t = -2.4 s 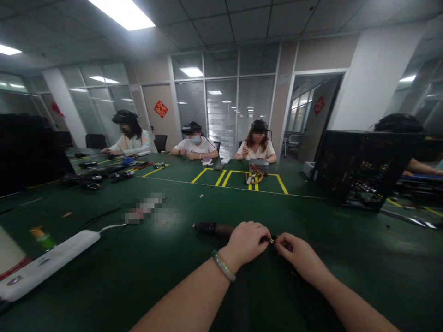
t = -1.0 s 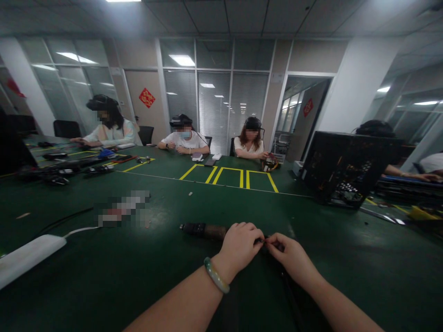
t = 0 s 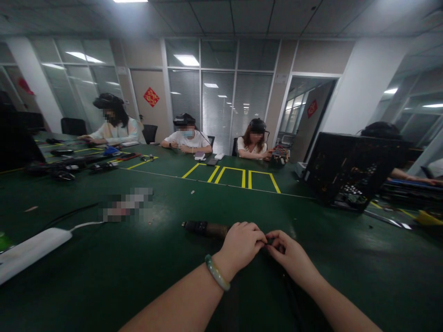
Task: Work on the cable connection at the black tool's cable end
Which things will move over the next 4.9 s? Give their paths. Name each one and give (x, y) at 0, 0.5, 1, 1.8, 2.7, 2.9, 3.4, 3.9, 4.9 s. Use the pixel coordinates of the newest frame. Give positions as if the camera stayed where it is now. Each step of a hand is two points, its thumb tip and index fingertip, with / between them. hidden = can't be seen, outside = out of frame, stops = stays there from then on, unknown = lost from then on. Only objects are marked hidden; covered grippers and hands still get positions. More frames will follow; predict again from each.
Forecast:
right hand: (268, 247)/(266, 239) (268, 247)/(268, 250) (269, 245)/(271, 251) (270, 244)/(271, 251) (269, 245)/(268, 246) stops

